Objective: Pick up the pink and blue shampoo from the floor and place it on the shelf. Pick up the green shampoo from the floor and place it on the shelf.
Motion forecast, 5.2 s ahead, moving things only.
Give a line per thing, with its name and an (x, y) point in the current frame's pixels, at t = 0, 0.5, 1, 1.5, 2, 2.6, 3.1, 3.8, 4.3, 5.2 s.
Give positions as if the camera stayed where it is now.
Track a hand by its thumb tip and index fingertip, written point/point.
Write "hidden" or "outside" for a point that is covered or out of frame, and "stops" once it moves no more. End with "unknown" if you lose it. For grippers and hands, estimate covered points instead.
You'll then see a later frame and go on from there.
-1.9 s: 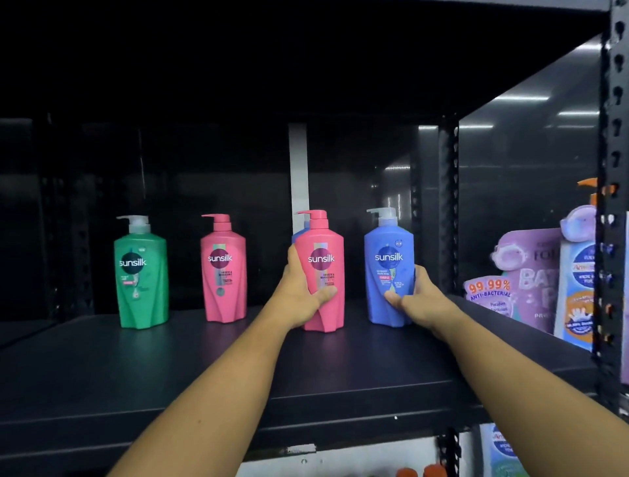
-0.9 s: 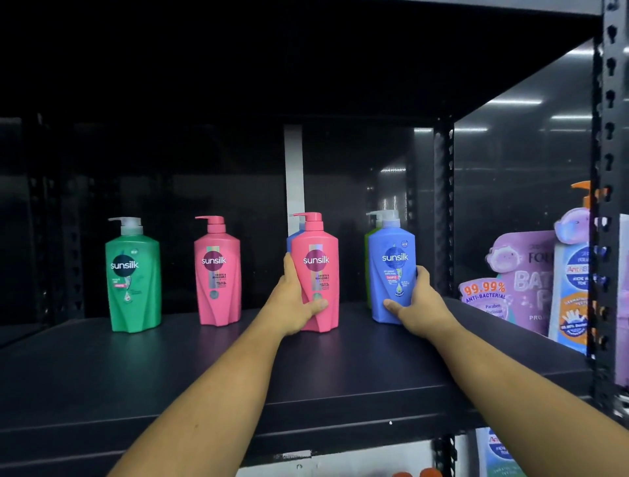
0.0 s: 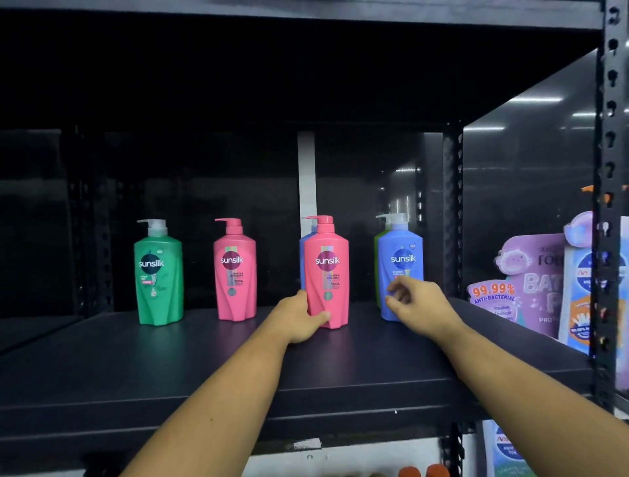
left hand: (330, 314)/(314, 297) (314, 357)/(301, 368) (285, 474)/(294, 423) outside unknown
right hand: (390, 302)/(391, 297) (336, 356)/(336, 342) outside/(302, 407) outside unknown

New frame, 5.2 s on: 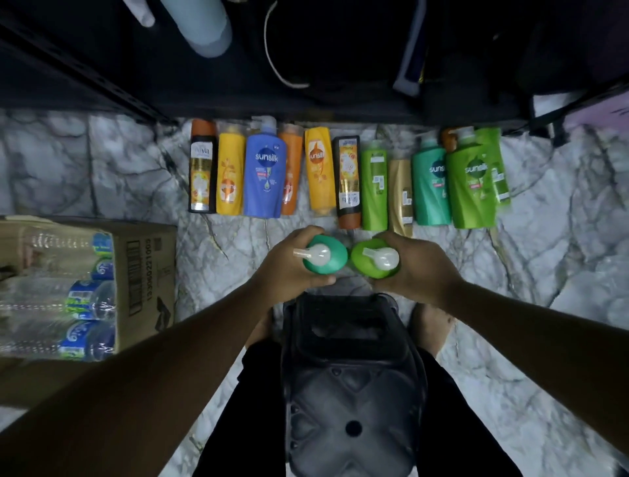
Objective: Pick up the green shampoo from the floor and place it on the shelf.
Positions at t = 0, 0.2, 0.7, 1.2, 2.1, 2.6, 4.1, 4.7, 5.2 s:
teal-green Sunsilk pump bottle: (324, 255) (328, 277) hidden hidden hidden hidden hidden hidden hidden
lime-green Sunsilk pump bottle: (372, 258) (431, 272) hidden hidden hidden hidden hidden hidden hidden
left hand: (335, 283)/(327, 240) (362, 311)/(330, 228) unknown
right hand: (369, 284)/(371, 242) (416, 329)/(426, 240) unknown

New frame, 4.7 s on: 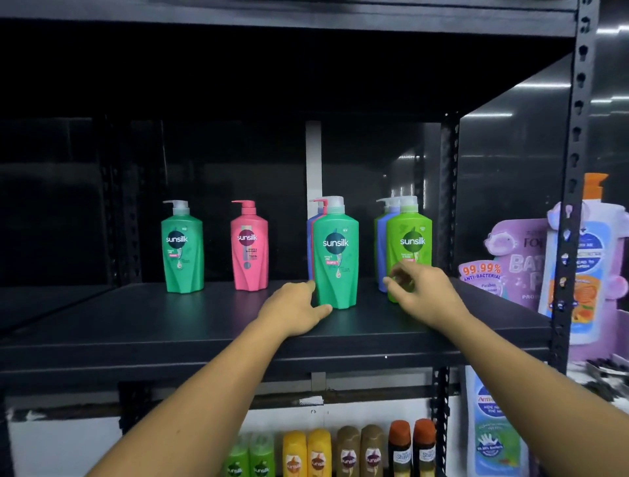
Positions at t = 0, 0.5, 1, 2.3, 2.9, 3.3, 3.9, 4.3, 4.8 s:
left hand: (330, 306)/(316, 288) (327, 357)/(325, 341) outside outside outside outside outside outside outside
right hand: (387, 283)/(393, 282) (347, 359)/(342, 332) outside outside outside outside outside outside outside

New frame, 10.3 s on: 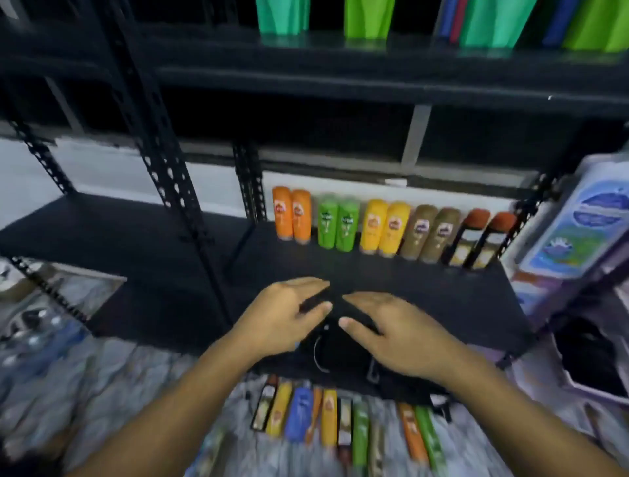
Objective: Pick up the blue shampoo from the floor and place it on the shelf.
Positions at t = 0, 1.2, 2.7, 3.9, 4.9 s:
blue Sunsilk pump bottle: (299, 413) (299, 413) (310, 424) (420, 152) outside
left hand: (330, 304)/(328, 281) (297, 426)/(287, 415) (315, 454)/(305, 423) (411, 218)/(403, 128) outside
right hand: (340, 320)/(340, 296) (321, 433)/(328, 421) (306, 408)/(317, 403) (414, 128)/(452, 81) outside

